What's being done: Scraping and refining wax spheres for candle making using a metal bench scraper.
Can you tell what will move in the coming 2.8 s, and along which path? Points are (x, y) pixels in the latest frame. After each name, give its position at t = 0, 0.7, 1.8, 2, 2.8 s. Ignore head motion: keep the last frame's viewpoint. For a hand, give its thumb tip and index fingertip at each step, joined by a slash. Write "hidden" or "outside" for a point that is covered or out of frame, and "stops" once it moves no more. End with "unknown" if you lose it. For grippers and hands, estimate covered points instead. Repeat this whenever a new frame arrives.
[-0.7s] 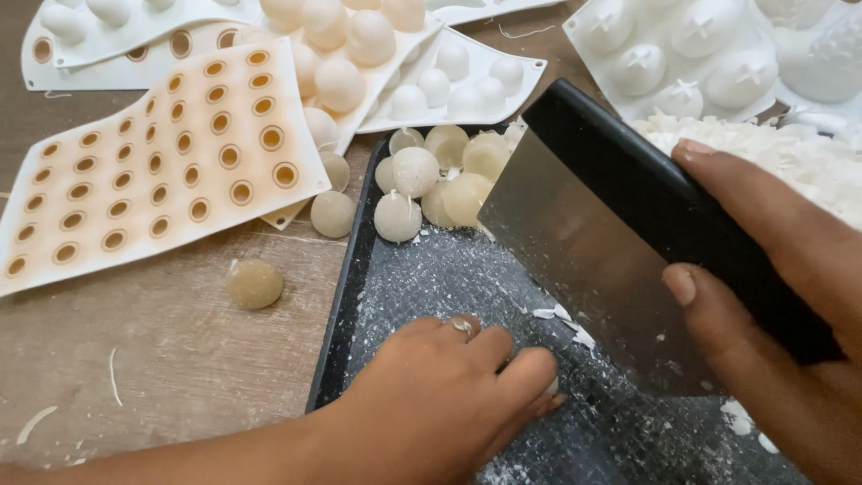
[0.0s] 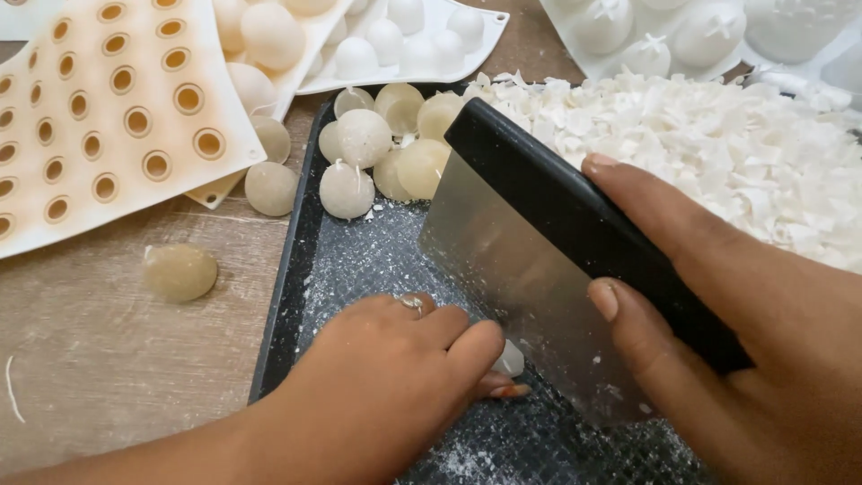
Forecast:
metal bench scraper with black handle: (572, 263) (509, 254) (542, 244) (561, 251) (542, 239)
left hand: (500, 392)/(461, 367) (504, 393)/(481, 371) (513, 397)/(472, 380) stops
right hand: (603, 293)/(600, 165) (560, 302)/(552, 168) (584, 290)/(584, 159) (584, 278)/(589, 148) (584, 269)/(582, 145)

